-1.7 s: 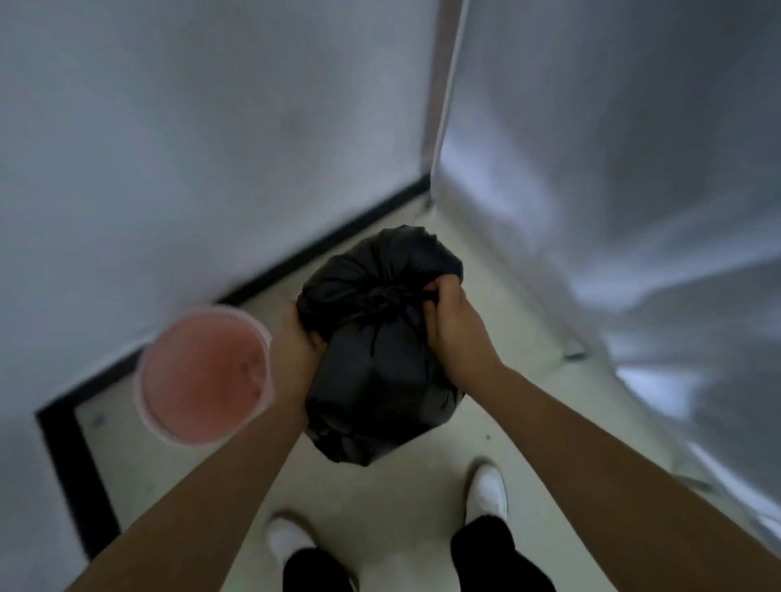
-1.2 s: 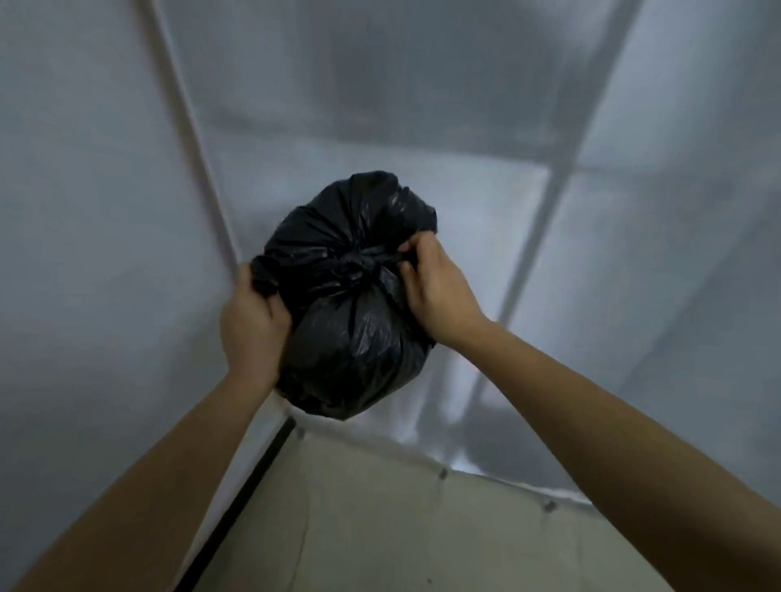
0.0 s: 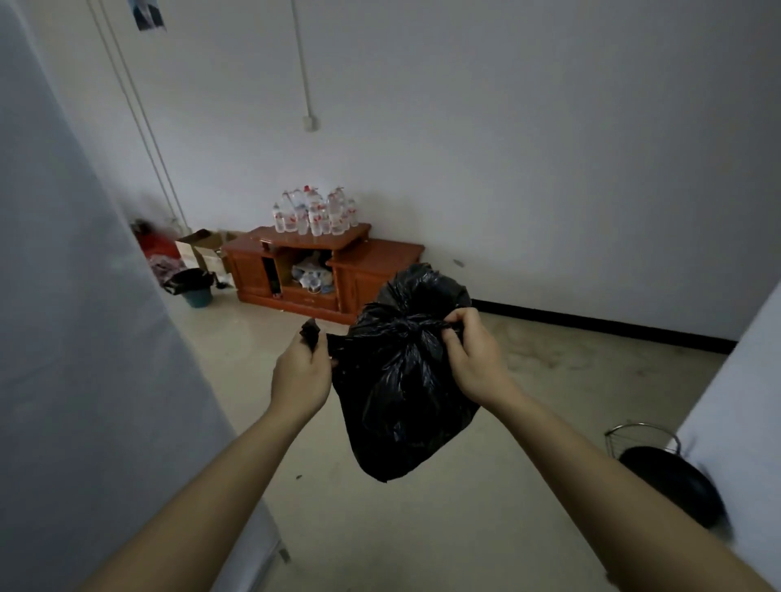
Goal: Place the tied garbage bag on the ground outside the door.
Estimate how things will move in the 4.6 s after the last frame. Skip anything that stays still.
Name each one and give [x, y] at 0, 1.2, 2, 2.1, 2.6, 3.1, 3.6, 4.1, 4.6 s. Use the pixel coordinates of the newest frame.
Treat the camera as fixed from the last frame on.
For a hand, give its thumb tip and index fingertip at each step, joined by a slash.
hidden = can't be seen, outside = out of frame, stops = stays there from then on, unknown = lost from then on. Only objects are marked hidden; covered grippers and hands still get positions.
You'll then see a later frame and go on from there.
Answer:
knotted black garbage bag: [400, 370] [571, 186] [714, 187] [732, 184] outside outside outside [751, 345] [778, 316]
left hand: [320, 322]/[328, 344] [553, 185]/[553, 182] [701, 187]/[704, 185] [720, 182]/[723, 180] outside outside outside [737, 337]/[743, 334] [776, 305]/[773, 308]
right hand: [446, 329]/[445, 323] [596, 172]/[596, 182] [742, 184]/[743, 195] [763, 180]/[764, 192] outside outside outside [763, 351]/[762, 352] outside

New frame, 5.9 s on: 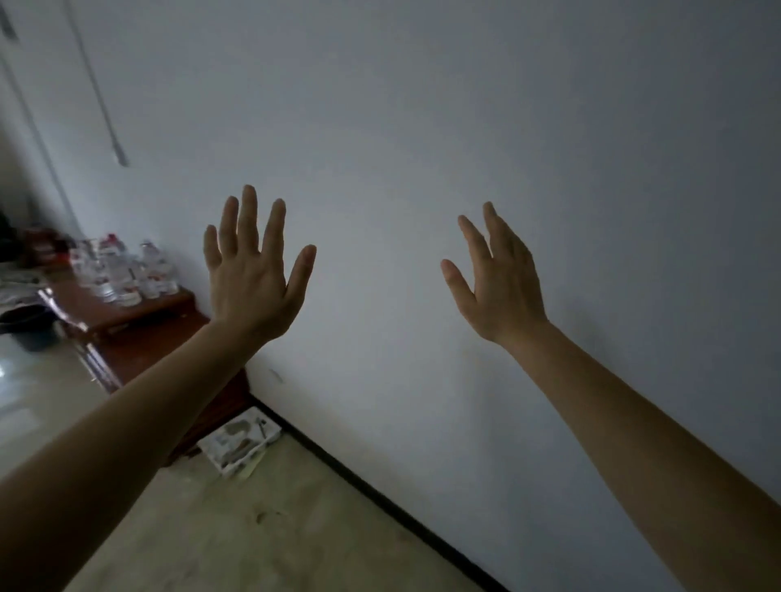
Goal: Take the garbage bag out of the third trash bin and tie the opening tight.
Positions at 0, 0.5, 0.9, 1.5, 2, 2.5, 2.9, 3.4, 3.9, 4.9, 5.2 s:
left hand: [308, 247]/[275, 201] [26, 259]/outside outside outside outside outside outside outside outside outside outside
right hand: [452, 262]/[468, 219] [168, 250]/[174, 214] [34, 224]/[38, 199] outside outside outside outside outside outside outside/[15, 291] [24, 321]/[31, 327]

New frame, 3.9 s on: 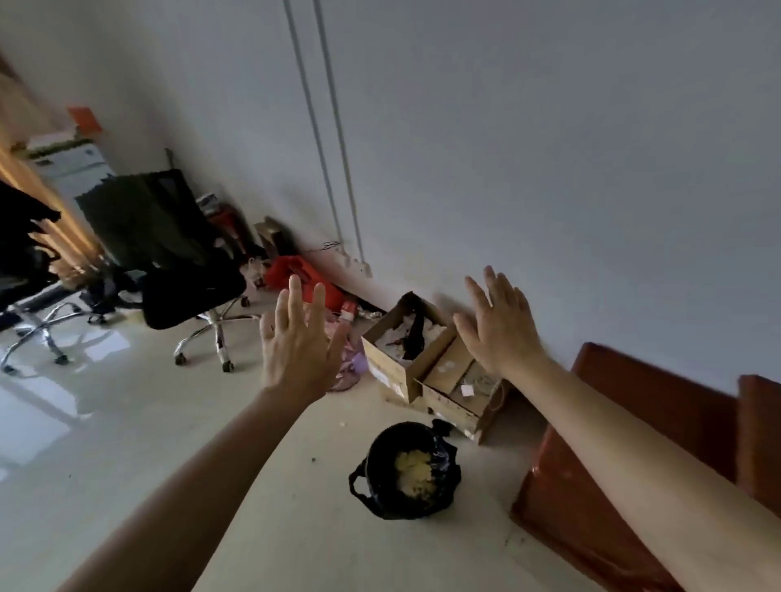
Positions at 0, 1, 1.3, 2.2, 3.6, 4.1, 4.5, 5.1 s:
black garbage bag with yellow scraps: [410, 471] [410, 471] [410, 471] [390, 463] [388, 459] [390, 461] [381, 451] [306, 425]
left hand: [343, 323]/[315, 290] [383, 436]/[371, 425] [358, 466]/[347, 473] [364, 480]/[354, 480] [351, 432]/[336, 426] [372, 483]/[343, 447] [358, 438]/[361, 442] [285, 398]/[281, 413]
right hand: [458, 313]/[470, 277] [452, 459]/[468, 449] [457, 484]/[466, 490] [408, 464]/[407, 471] [418, 468]/[420, 465] [403, 500]/[440, 473] unknown

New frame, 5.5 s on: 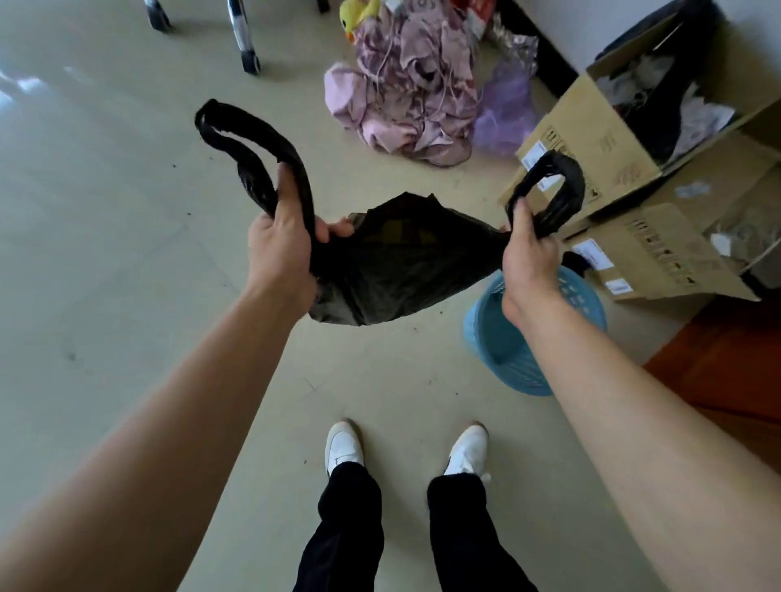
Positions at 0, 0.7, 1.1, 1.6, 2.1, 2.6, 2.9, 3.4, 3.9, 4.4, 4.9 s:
black garbage bag with yellow scraps: [403, 259] [384, 328] [357, 310] [354, 308] [351, 306] [351, 307] [352, 320] [353, 324] [355, 323] [346, 308] [342, 310]
left hand: [287, 166]/[317, 216] [282, 262]/[302, 275] [318, 263]/[316, 265] [330, 250]/[330, 240] [302, 234]/[298, 247] [312, 254]/[315, 254] [334, 283]/[331, 282] [333, 259]/[351, 267] [339, 258]/[350, 273] [318, 258]/[325, 260] [324, 258]/[326, 267]
right hand: [518, 199]/[499, 220] [443, 255]/[449, 272] [394, 253]/[394, 255] [355, 252]/[362, 264] [356, 265]/[365, 273] [367, 247]/[372, 261] [354, 266]/[361, 276] [352, 273]/[356, 254] [359, 228]/[358, 229] [358, 280]/[358, 276] [354, 271]/[347, 262]

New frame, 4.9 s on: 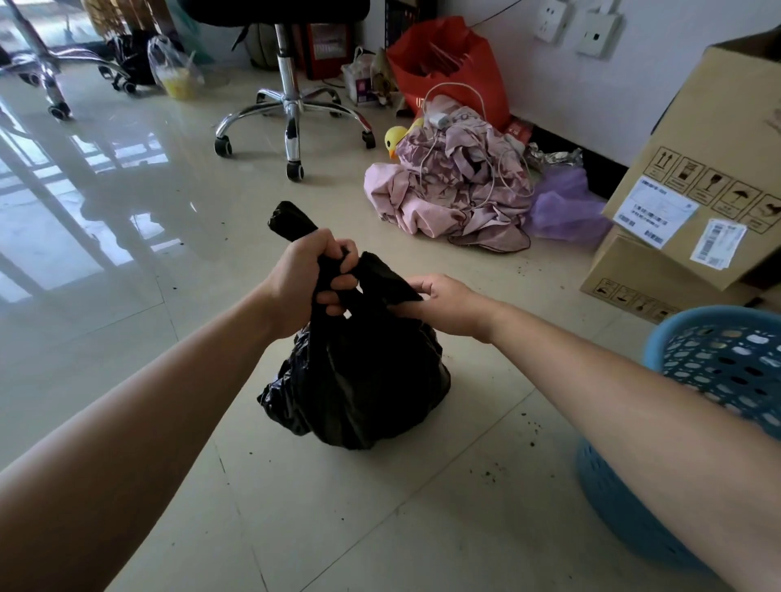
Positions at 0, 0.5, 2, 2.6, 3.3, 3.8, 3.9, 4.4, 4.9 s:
black garbage bag with yellow scraps: [361, 376] [358, 375] [368, 332] [396, 362] [400, 366] [399, 353] [392, 349] [392, 395] [392, 399]
left hand: [340, 255]/[342, 270] [307, 244]/[306, 254] [284, 177]/[316, 202] [279, 274]/[300, 302] [372, 332]/[360, 310] [352, 286]/[360, 316] [357, 271]/[370, 297] [354, 352]/[355, 360] [358, 372]/[358, 377]
right hand: [390, 311]/[379, 300] [385, 327]/[376, 332] [431, 224]/[406, 228] [522, 265]/[503, 284] [432, 305]/[433, 329] [443, 283]/[437, 295] [446, 275]/[440, 286] [419, 348]/[422, 363] [417, 365]/[424, 367]

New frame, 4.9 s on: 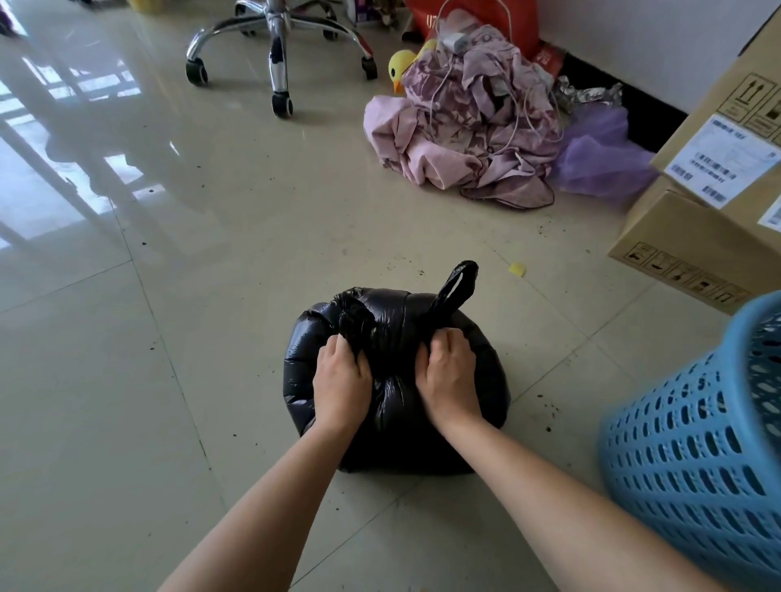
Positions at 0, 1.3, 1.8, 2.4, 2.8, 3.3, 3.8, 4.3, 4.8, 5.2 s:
black garbage bag with yellow scraps: [394, 381] [378, 363] [379, 402] [379, 417] [385, 434] [371, 396] [363, 378] [370, 410] [377, 422] [382, 412]
left hand: [355, 350]/[355, 355] [319, 252]/[323, 269] [358, 320]/[356, 285] [358, 314]/[369, 318] [373, 327]/[402, 343] [299, 274]/[313, 310] [353, 326]/[307, 322] [349, 358]/[313, 339] [341, 338]/[348, 339] [355, 310]/[365, 303]
right hand: [424, 343]/[431, 345] [421, 263]/[416, 276] [392, 305]/[401, 313] [371, 340]/[368, 329] [384, 246]/[368, 271] [427, 221]/[413, 238] [395, 305]/[405, 295] [393, 363]/[376, 347] [379, 376]/[385, 366] [387, 374]/[380, 353]

